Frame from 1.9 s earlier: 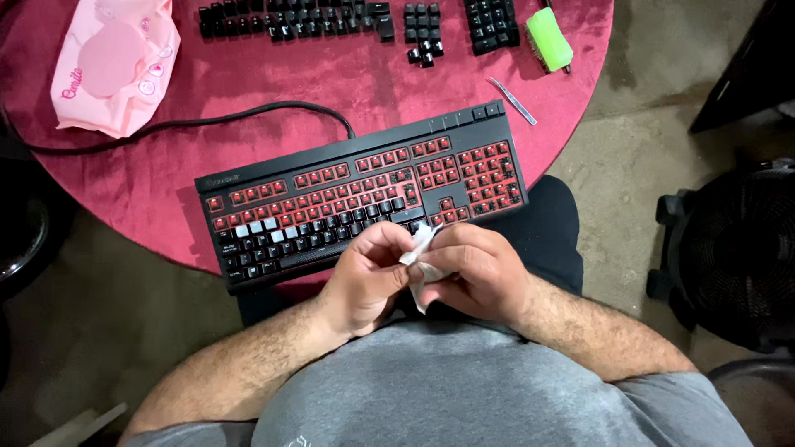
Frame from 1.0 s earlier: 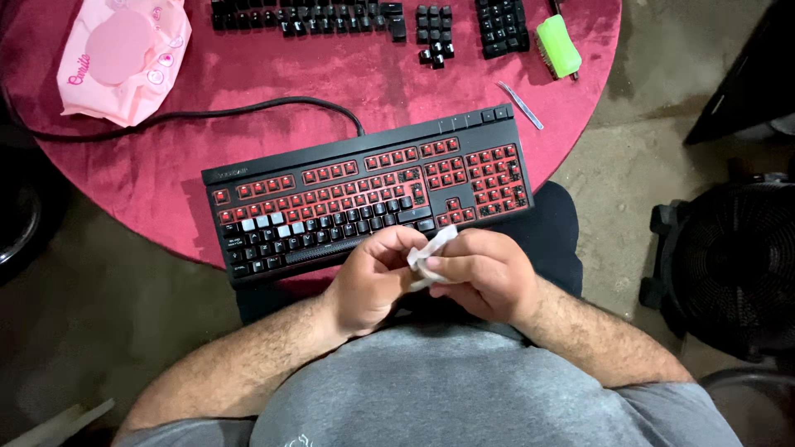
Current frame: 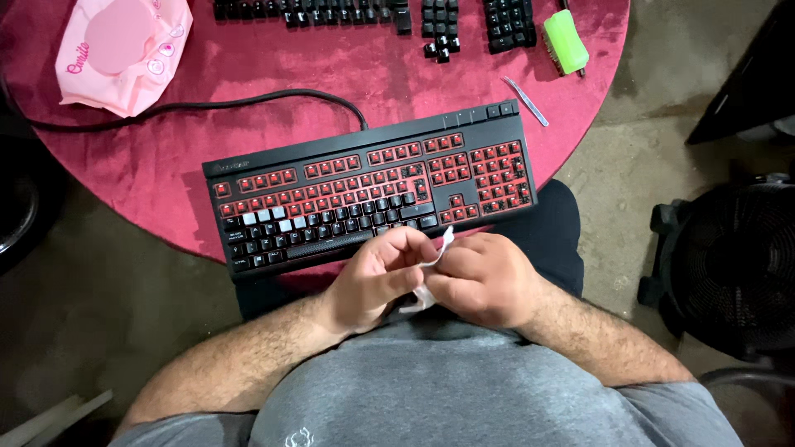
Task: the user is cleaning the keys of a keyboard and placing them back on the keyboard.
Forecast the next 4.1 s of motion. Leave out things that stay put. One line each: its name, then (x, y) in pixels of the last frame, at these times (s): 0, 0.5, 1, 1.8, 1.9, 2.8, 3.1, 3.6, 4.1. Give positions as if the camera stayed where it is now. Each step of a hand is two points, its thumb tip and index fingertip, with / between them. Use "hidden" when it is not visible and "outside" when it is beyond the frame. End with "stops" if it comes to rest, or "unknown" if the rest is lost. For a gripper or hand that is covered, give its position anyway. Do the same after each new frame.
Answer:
white wet wipe: (426, 281) (424, 290) (434, 269) (422, 269) (427, 272) (501, 239) (486, 251) (470, 252) (470, 250)
gray keycap: hidden hidden hidden (413, 248) (410, 246) (373, 257) (308, 229) hidden hidden
left hand: (423, 273)/(432, 254) (425, 288)/(444, 259) (436, 286)/(432, 263) (407, 261)/(411, 239) (422, 263)/(417, 236) (391, 265)/(378, 248) (336, 239)/(304, 231) (289, 216)/(287, 207) (289, 212)/(289, 216)
right hand: (429, 292)/(426, 284) (436, 300)/(425, 281) (440, 279)/(437, 276) (432, 278)/(441, 271) (438, 285)/(448, 277) (509, 246)/(530, 240) (497, 254)/(514, 250) (475, 251)/(498, 250) (475, 247)/(497, 249)

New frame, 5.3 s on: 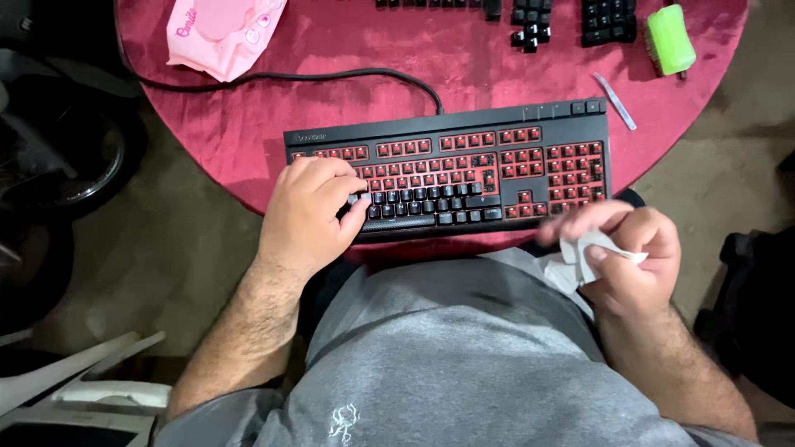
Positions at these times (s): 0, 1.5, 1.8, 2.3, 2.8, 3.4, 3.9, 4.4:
white wet wipe: (586, 257) (591, 245) (570, 240) (544, 253) (549, 253) (523, 269) (535, 271) (531, 260)
black keycap: hidden (380, 25) (476, 161) (496, 214) (515, 265) (502, 239) hidden hidden
left hand: (364, 199)/(362, 188) (377, 33)/(379, 25) (470, 171)/(479, 138) (508, 274)/(502, 246) (513, 281)/(504, 256) (505, 243)/(499, 226) (514, 290)/(513, 273) (514, 271)/(510, 255)
right hand: (593, 249)/(625, 261) (600, 232)/(599, 230) (567, 252)/(568, 235) (541, 260)/(536, 251) (542, 260)/(543, 249) (523, 277)/(518, 275) (539, 280)/(530, 273) (529, 267)/(526, 261)

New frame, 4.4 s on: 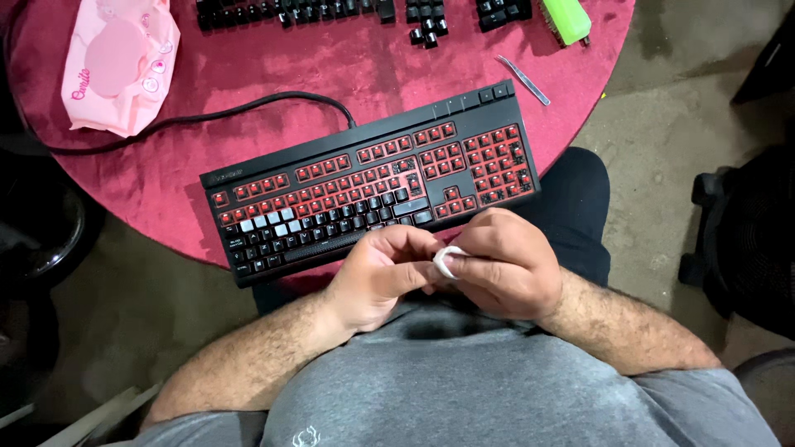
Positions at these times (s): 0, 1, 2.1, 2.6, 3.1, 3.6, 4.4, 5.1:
white wet wipe: (446, 262) (444, 262) (479, 251) (443, 272) (438, 267) (447, 255) (444, 264) (437, 271)
left hand: (444, 271)/(441, 255) (444, 268)/(439, 272) (431, 260)/(428, 255) (440, 263)/(427, 264) (433, 251)/(423, 261) (427, 243)/(428, 234) (428, 274)/(432, 253) (304, 209)/(300, 217)
right hand: (447, 268)/(440, 264) (443, 273)/(436, 261) (482, 256)/(485, 243) (441, 276)/(443, 282) (437, 277)/(436, 280) (433, 273)/(443, 257) (437, 261)/(440, 256) (431, 277)/(431, 268)

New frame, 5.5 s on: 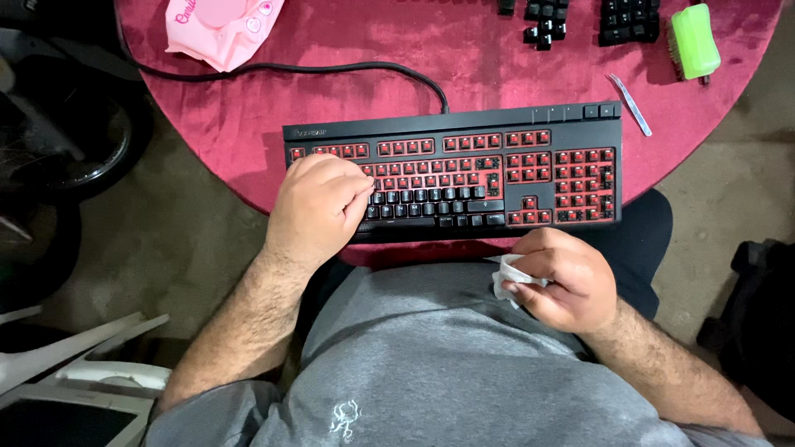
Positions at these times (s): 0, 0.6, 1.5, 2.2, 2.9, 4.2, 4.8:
white wet wipe: (511, 277) (513, 276) (514, 277) (537, 260) (549, 242) (517, 282) (501, 276)
black keycap: outside outside outside (402, 11) (467, 142) hidden hidden
left hand: (368, 181)/(368, 192) (373, 182)/(370, 191) (375, 145)/(374, 126) (397, 23)/(397, 12) (463, 151)/(465, 132) (507, 292)/(501, 272) (510, 299)/(499, 285)
right hand: (503, 283)/(504, 273) (503, 280)/(507, 271) (512, 280)/(516, 273) (535, 263)/(537, 260) (554, 262)/(553, 235) (514, 288)/(509, 281) (505, 292)/(496, 276)

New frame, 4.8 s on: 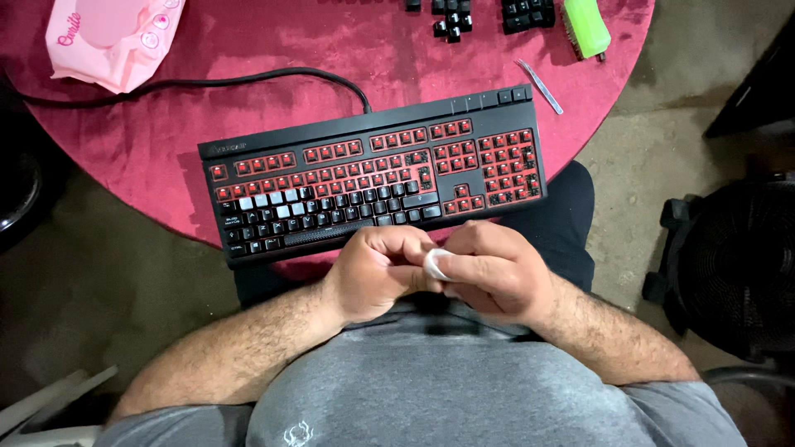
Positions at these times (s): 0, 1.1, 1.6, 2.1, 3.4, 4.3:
white wet wipe: (436, 264) (449, 273) (450, 273) (440, 261) (443, 263) (443, 277)
left hand: (451, 286)/(439, 274) (450, 269)/(441, 280) (446, 278)/(442, 288) (442, 266)/(443, 259) (440, 280)/(428, 273) (433, 287)/(424, 261)
right hand: (443, 280)/(431, 266) (454, 273)/(441, 280) (451, 276)/(436, 288) (435, 276)/(437, 263) (442, 270)/(436, 261) (446, 277)/(440, 278)

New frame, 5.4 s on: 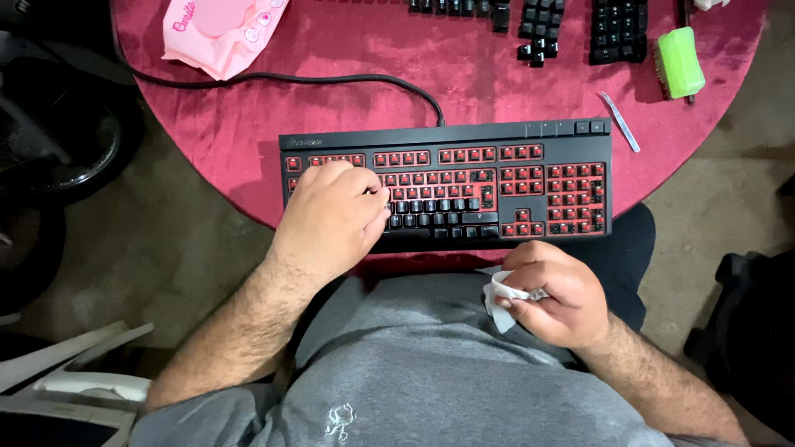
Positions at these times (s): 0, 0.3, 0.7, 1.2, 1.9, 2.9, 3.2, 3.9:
white wet wipe: (504, 298) (502, 298) (510, 295) (507, 298) (507, 292) (516, 290) (523, 285) (521, 285)
black keycap: (415, 6) (415, 6) (415, 6) (415, 6) (415, 6) (415, 6) (412, 14) (407, 28)
left hand: (390, 199)/(381, 208) (387, 192)/(375, 204) (386, 217)/(373, 201) (397, 253)/(381, 193) (368, 256)/(340, 215) (416, 76)/(414, 17) (421, 62)/(405, 21) (412, 46)/(397, 27)
right hand: (500, 299)/(498, 289) (493, 299)/(494, 289) (504, 295)/(506, 287) (501, 298)/(502, 289) (507, 293)/(509, 289) (515, 291)/(518, 281) (523, 284)/(525, 277) (521, 282)/(523, 275)

